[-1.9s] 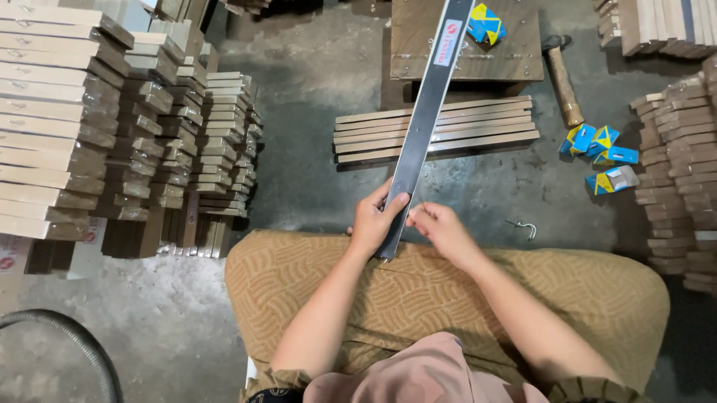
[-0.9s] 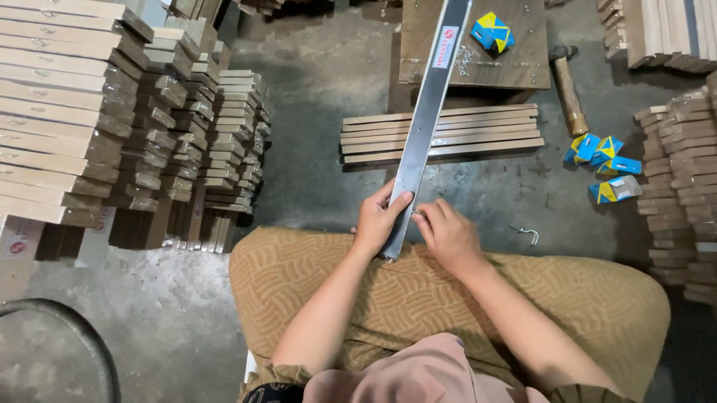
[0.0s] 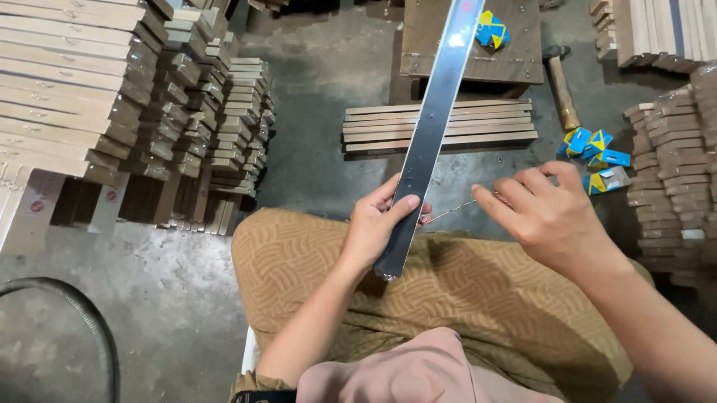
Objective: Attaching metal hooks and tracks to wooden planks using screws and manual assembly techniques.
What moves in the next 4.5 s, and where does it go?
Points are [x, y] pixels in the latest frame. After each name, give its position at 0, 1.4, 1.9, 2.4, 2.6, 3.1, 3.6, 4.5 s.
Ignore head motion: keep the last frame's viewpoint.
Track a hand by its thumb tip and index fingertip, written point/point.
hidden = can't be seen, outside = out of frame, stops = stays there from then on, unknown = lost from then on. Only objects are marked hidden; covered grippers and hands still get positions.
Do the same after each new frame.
black-faced wooden plank with label: [435, 118] [429, 116] [425, 109] [387, 109] [383, 109] [424, 115] [390, 116] [319, 191]
thin metal rod: [451, 210] [452, 204] hidden hidden hidden [460, 187] [439, 259] [519, 227]
small metal screw eye: [425, 221] [439, 242] hidden hidden hidden [436, 244] [432, 231] [465, 211]
left hand: [417, 197]/[422, 179] [427, 227]/[402, 191] [421, 212]/[408, 195] [408, 211]/[396, 186] [408, 206]/[390, 183] [426, 233]/[399, 193] [413, 220]/[396, 187] [280, 219]/[335, 211]
right hand: [506, 188]/[481, 189] [457, 160]/[456, 174] [526, 282]/[543, 332] [460, 246]/[470, 217] [467, 322]/[484, 331] [470, 108]/[461, 101] [442, 263]/[426, 264] [461, 225]/[494, 226]

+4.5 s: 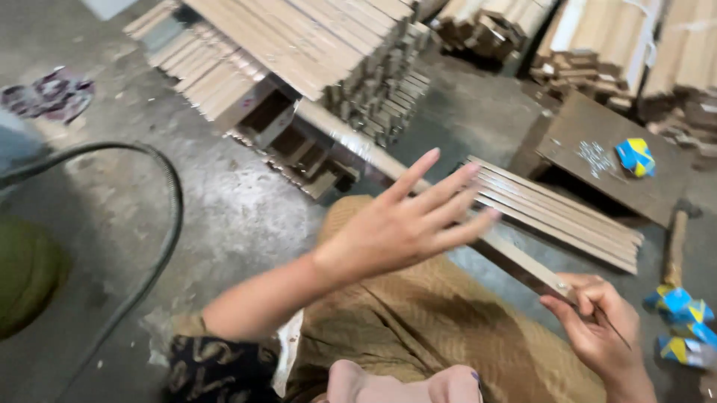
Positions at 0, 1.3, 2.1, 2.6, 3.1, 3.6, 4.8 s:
black-faced wooden plank with label: [543, 232] [543, 232] [543, 232] [528, 222] [543, 240] [629, 200] [535, 227]
thin metal rod: [612, 327] hidden hidden hidden [643, 154] hidden hidden
small metal screw eye: hidden hidden hidden hidden hidden [569, 288] [590, 257]
left hand: [430, 203]/[495, 219] [393, 37]/[389, 25] [496, 213]/[502, 212] [496, 209]/[498, 209] [492, 240]/[506, 226] [548, 224]/[551, 244] [543, 217]/[539, 237]
right hand: [549, 297]/[585, 314] [493, 286]/[506, 302] [589, 177]/[596, 174] [585, 164]/[594, 169] [620, 176]/[618, 176] [576, 293]/[576, 289] [601, 260]/[601, 264]

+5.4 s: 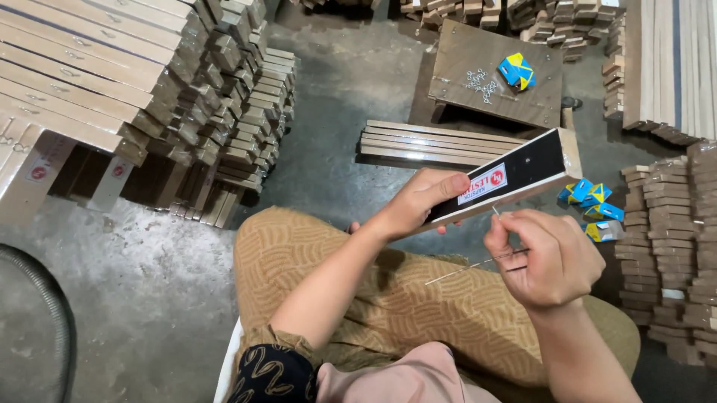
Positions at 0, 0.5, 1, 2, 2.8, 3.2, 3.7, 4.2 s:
black-faced wooden plank with label: [459, 198] [466, 200] [465, 204] [469, 205] [477, 186] [484, 218] [423, 281] [426, 284]
thin metal rod: [473, 265] hidden hidden hidden hidden [564, 242] [523, 237] hidden
small metal screw eye: [495, 210] hidden hidden [521, 217] [523, 219] [524, 219] [508, 234] [491, 250]
left hand: [468, 180]/[470, 207] [481, 194]/[459, 202] [476, 197]/[462, 212] [481, 196]/[464, 211] [517, 190]/[482, 185] [516, 203]/[478, 215] [473, 239]/[456, 253] [471, 249]/[459, 267]
right hand: [497, 217]/[510, 218] [514, 207]/[522, 210] [520, 210]/[514, 219] [525, 211]/[519, 222] [541, 197]/[537, 204] [530, 215]/[537, 220] [490, 243]/[487, 245] [493, 249]/[490, 252]

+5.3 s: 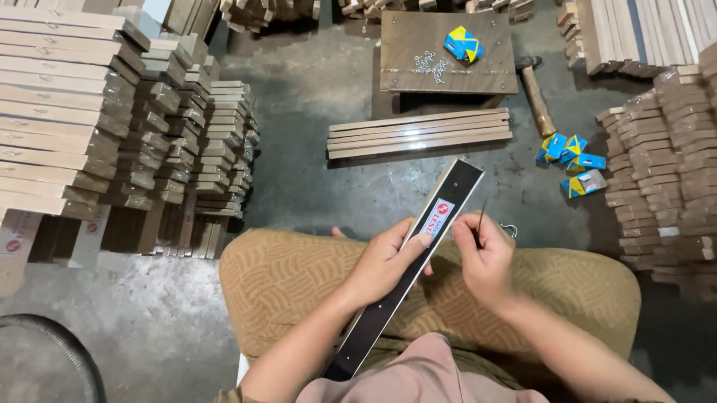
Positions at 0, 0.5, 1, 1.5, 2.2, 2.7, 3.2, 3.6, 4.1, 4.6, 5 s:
black-faced wooden plank with label: [401, 274] [398, 274] [394, 278] [387, 275] [386, 271] [389, 281] [370, 263] [356, 246] [367, 256] [360, 245] [374, 256]
thin metal rod: [482, 224] [440, 277] [465, 209] [471, 213] [453, 221] [433, 234] [419, 243] [397, 218] [400, 228] [403, 236] [421, 321]
small metal screw eye: hidden [447, 229] [442, 225] [437, 221] hidden hidden [413, 210] [388, 182] hidden hidden hidden
left hand: [429, 239]/[429, 247] [422, 238]/[427, 246] [417, 236]/[425, 239] [412, 249]/[428, 227] [413, 235]/[426, 222] [421, 239]/[432, 225] [395, 219]/[401, 214] [372, 202]/[375, 187] [388, 214]/[388, 194] [374, 200]/[373, 178] [392, 211]/[394, 191]
right hand: [457, 223]/[454, 229] [452, 232]/[447, 230] [441, 229]/[441, 234] [533, 208]/[499, 195] [504, 223]/[473, 203] [508, 228]/[473, 200] [431, 293]/[430, 249] [418, 302]/[428, 236] [522, 172]/[511, 156] [398, 294]/[407, 251] [452, 194]/[446, 175]

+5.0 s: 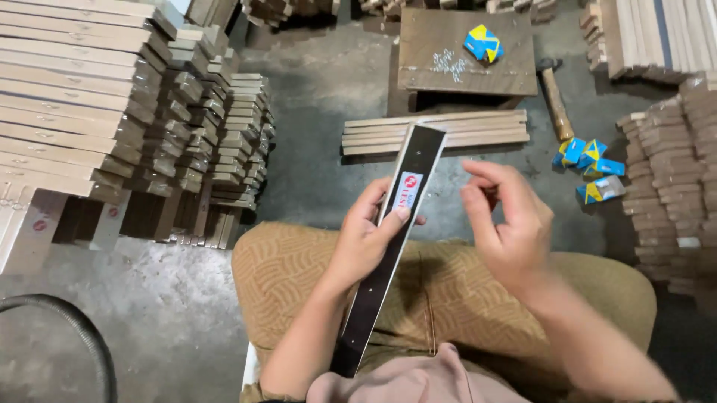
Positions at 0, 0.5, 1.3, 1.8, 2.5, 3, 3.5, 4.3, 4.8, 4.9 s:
black-faced wooden plank with label: [387, 252] [369, 240] [362, 251] [365, 248] [388, 261] [364, 245] [377, 257] [360, 249] [365, 207] [352, 176]
thin metal rod: [430, 319] [431, 282] [433, 224] [417, 222] [435, 197] [401, 222] [440, 155] [398, 226] [409, 205] hidden
small metal screw eye: hidden [406, 182] [401, 196] [407, 190] [401, 185] [398, 182] [396, 185] [394, 189] hidden hidden
left hand: [407, 208]/[409, 188] [388, 198]/[390, 175] [379, 215]/[392, 187] [384, 208]/[393, 185] [408, 226]/[414, 212] [381, 199]/[385, 180] [396, 221]/[403, 204] [382, 215]/[384, 193] [357, 246]/[349, 194] [350, 203]/[338, 165]
right hand: [469, 193]/[464, 175] [393, 345]/[394, 345] [471, 252]/[460, 238] [441, 254]/[436, 234] [485, 74]/[480, 66] [399, 295]/[411, 269] [482, 70]/[486, 47] [405, 273]/[402, 247] [419, 244]/[416, 227] [424, 229]/[426, 219]

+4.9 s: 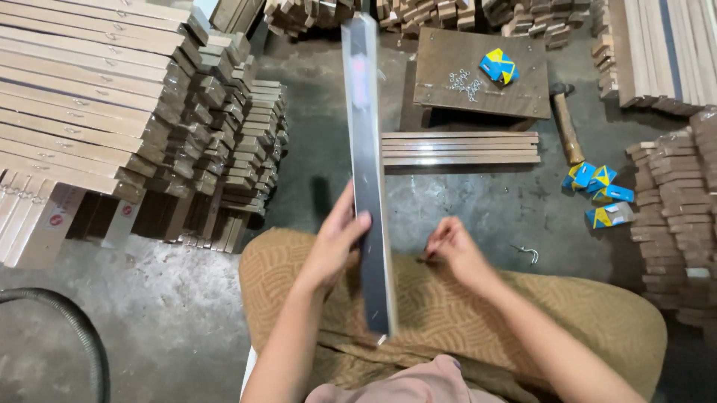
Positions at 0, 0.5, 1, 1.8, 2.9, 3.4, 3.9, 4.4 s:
black-faced wooden plank with label: [369, 185] [365, 170] [373, 150] [391, 163] [394, 162] [396, 149] [410, 154] [406, 157]
small metal screw eye: hidden hidden hidden [389, 239] [397, 242] [406, 242] [408, 250] [409, 251]
left hand: [367, 211]/[355, 173] [374, 181]/[360, 165] [375, 160]/[369, 145] [384, 183]/[384, 161] [391, 187]/[381, 158] [397, 190]/[377, 155] [405, 197]/[391, 161] [388, 189]/[391, 160]
right hand: [435, 240]/[438, 231] [479, 111]/[484, 109] [478, 93]/[479, 91] [391, 239]/[392, 236] [402, 242]/[402, 240] [409, 244]/[409, 237] [409, 248]/[409, 249] [412, 249]/[410, 246]

